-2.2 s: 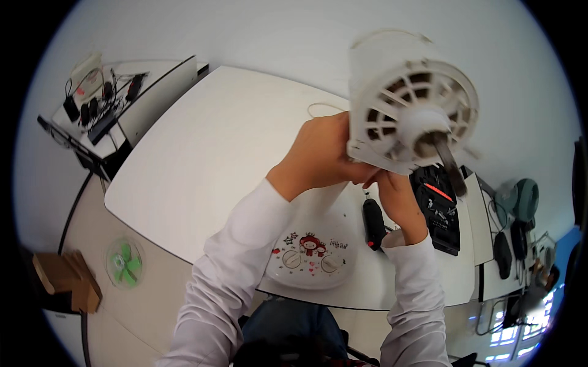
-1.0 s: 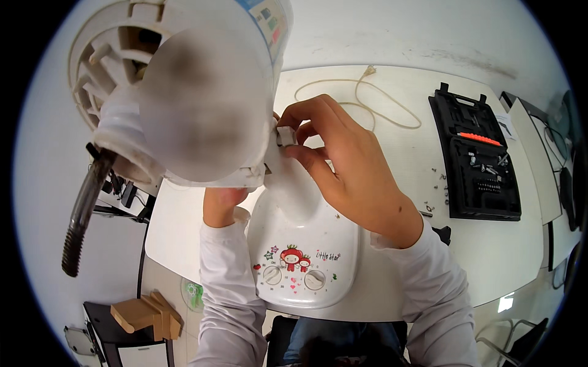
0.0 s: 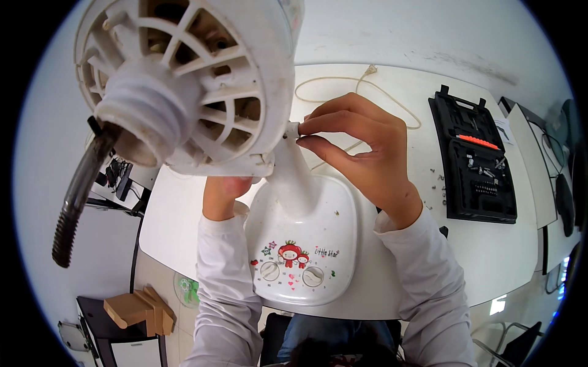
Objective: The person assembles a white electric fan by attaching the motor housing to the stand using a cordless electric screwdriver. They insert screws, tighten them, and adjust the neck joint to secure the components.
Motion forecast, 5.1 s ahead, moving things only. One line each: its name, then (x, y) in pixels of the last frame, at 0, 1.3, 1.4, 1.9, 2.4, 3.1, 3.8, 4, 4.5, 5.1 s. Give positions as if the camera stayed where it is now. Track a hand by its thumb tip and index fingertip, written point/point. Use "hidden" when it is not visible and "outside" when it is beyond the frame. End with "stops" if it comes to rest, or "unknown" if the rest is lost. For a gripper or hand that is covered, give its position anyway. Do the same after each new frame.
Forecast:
white fan motor housing: (188, 81) (161, 81) (161, 82) (174, 79) (175, 84) (287, 33) (284, 24) (297, 39) (293, 51) (287, 55)
white fan stand with cartoon base: (300, 218) (300, 218) (300, 218) (300, 218) (300, 218) (266, 224) (260, 237) (264, 237) (268, 234) (261, 236)
small metal nut: hidden hidden hidden hidden hidden (396, 172) (284, 173) (262, 184) hidden hidden
left hand: (257, 163)/(251, 115) (181, 157)/(189, 111) (181, 156)/(190, 111) (203, 168)/(209, 100) (219, 149)/(219, 127) (289, 139)/(277, 102) (283, 135)/(280, 91) (292, 145)/(283, 103) (286, 142)/(276, 110) (286, 153)/(265, 96)
right hand: (313, 141)/(310, 130) (281, 139)/(274, 116) (282, 138)/(274, 116) (280, 134)/(276, 112) (451, 197)/(453, 190) (405, 175)/(405, 164) (282, 180)/(277, 161) (268, 191)/(259, 176) (265, 198)/(256, 176) unknown

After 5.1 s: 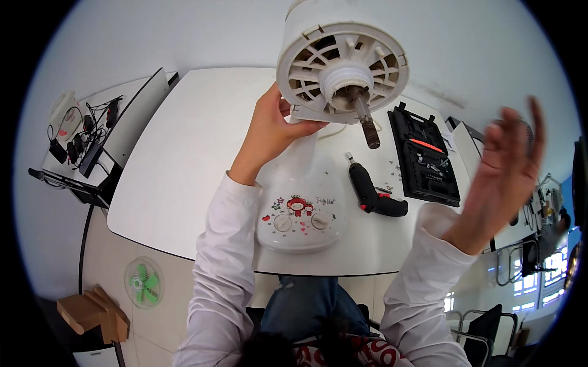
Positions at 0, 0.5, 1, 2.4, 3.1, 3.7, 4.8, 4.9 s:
white fan motor housing: (342, 62) (330, 70) (321, 57) (331, 52) (349, 49) (363, 37) (349, 32) (349, 33)
small metal nut: hidden hidden hidden (327, 58) (342, 45) (273, 81) (305, 90) (307, 90)
left hand: (325, 124)/(313, 83) (328, 128)/(313, 87) (309, 119)/(291, 74) (316, 62)/(311, 47) (336, 59)/(333, 46) (273, 86)/(274, 79) (300, 94)/(302, 88) (300, 96)/(303, 90)
right hand: (515, 130)/(519, 100) (322, 39)/(315, 25) (302, 13)/(292, 5) (306, 5)/outside (343, 93)/(358, 64) (389, 85)/(362, 60) (383, 82)/(363, 50) (382, 82)/(363, 49)

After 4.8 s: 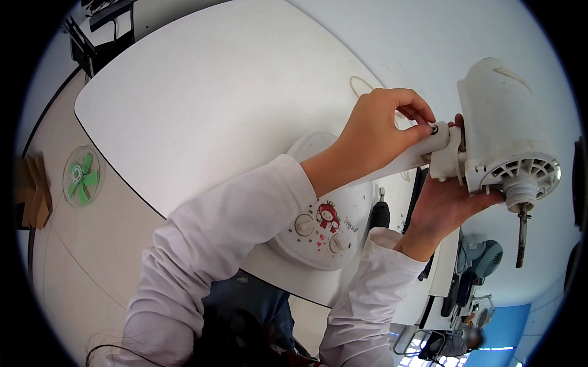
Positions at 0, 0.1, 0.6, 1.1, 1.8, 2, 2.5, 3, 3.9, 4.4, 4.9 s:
white fan motor housing: (507, 130) (506, 131) (506, 128) (505, 126) (494, 107) (488, 99) (483, 102) (475, 97) (445, 68) (440, 63) (443, 70)
white fan stand with cartoon base: (333, 197) (333, 197) (333, 197) (332, 193) (328, 185) (327, 182) (327, 178) (328, 179) (332, 150) (328, 147) (333, 149)
small metal nut: (434, 129) (434, 130) (433, 128) (433, 127) (422, 114) (419, 113) (418, 114) (417, 109) (414, 92) (412, 93) (418, 94)
left hand: (427, 128)/(431, 124) (425, 129)/(428, 125) (427, 129)/(428, 121) (428, 131)/(428, 119) (419, 117)/(418, 112) (414, 116)/(416, 108) (414, 110)/(417, 103) (417, 114)/(417, 87) (407, 96)/(393, 52) (408, 96)/(390, 55) (398, 97)/(397, 79)
right hand: (508, 202)/(490, 141) (509, 202)/(491, 141) (508, 199)/(490, 139) (506, 197)/(490, 138) (505, 175)/(484, 116) (504, 170)/(476, 106) (496, 169)/(469, 110) (488, 156)/(465, 100) (447, 99)/(421, 57) (450, 102)/(425, 57) (445, 108)/(433, 67)

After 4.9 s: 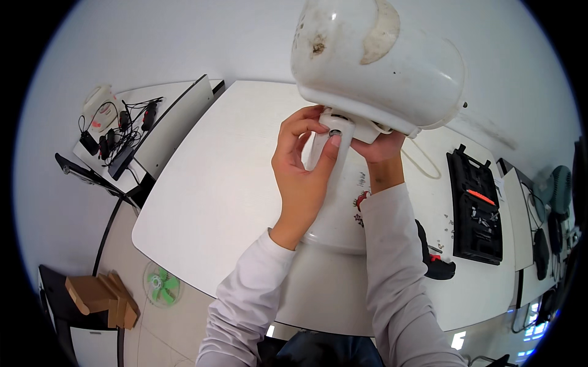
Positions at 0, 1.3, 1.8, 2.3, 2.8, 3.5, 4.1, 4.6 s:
white fan motor housing: (379, 66) (360, 60) (359, 65) (360, 64) (360, 63) (358, 62) (354, 68) (340, 67)
white fan stand with cartoon base: (336, 200) (324, 191) (324, 192) (324, 192) (324, 192) (328, 195) stops
left hand: (337, 139)/(325, 127) (337, 135)/(329, 101) (338, 135)/(329, 102) (338, 135)/(330, 101) (324, 120)/(327, 95) (331, 89)/(338, 107) (307, 86)/(288, 65) (323, 89)/(302, 74)
right hand: (409, 97)/(366, 73) (404, 88)/(372, 68) (406, 87)/(374, 66) (408, 83)/(369, 64) (407, 84)/(373, 64) (408, 89)/(382, 69) (400, 86)/(375, 69) (400, 82)/(376, 65)

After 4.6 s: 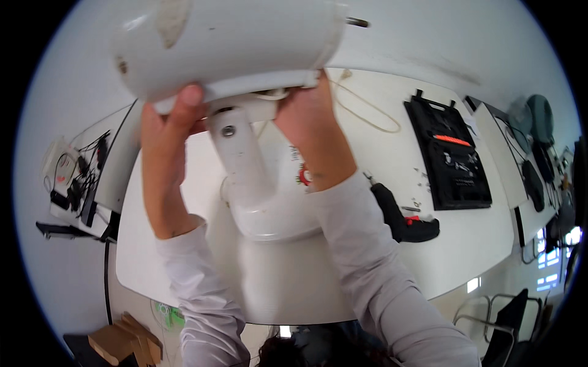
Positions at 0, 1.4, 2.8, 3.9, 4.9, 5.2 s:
white fan motor housing: (225, 48) (248, 29) (253, 31) stops
white fan stand with cartoon base: (262, 185) (244, 200) (231, 200) stops
black and red cordless screwdriver: (399, 222) (390, 214) (309, 216) (302, 222) (308, 221) (308, 220)
left hand: (190, 84)/(194, 70) (226, 84)/(207, 50) (233, 85)/(212, 50) (236, 83)/(218, 52) stops
right hand: (307, 37)/(276, 28) (412, 235)/(411, 212) (300, 277)/(314, 241) (288, 285)/(307, 246) stops

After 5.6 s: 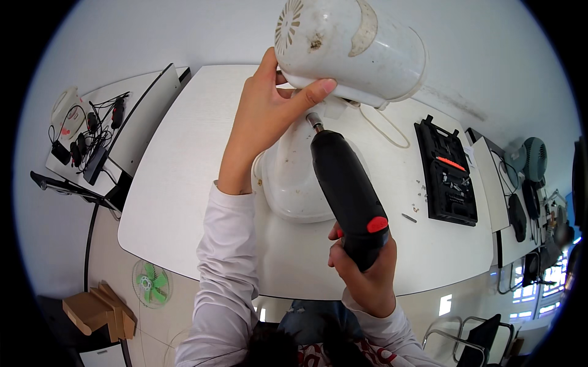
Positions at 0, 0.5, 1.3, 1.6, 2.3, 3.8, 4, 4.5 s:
black and red cordless screwdriver: (349, 196) (347, 197) (349, 195) (339, 197) (338, 195) stops
right hand: (329, 250)/(345, 221) (327, 251)/(344, 222) (335, 245)/(370, 182) (323, 245)/(356, 176) (324, 241)/(342, 149) (315, 230)/(351, 147) stops

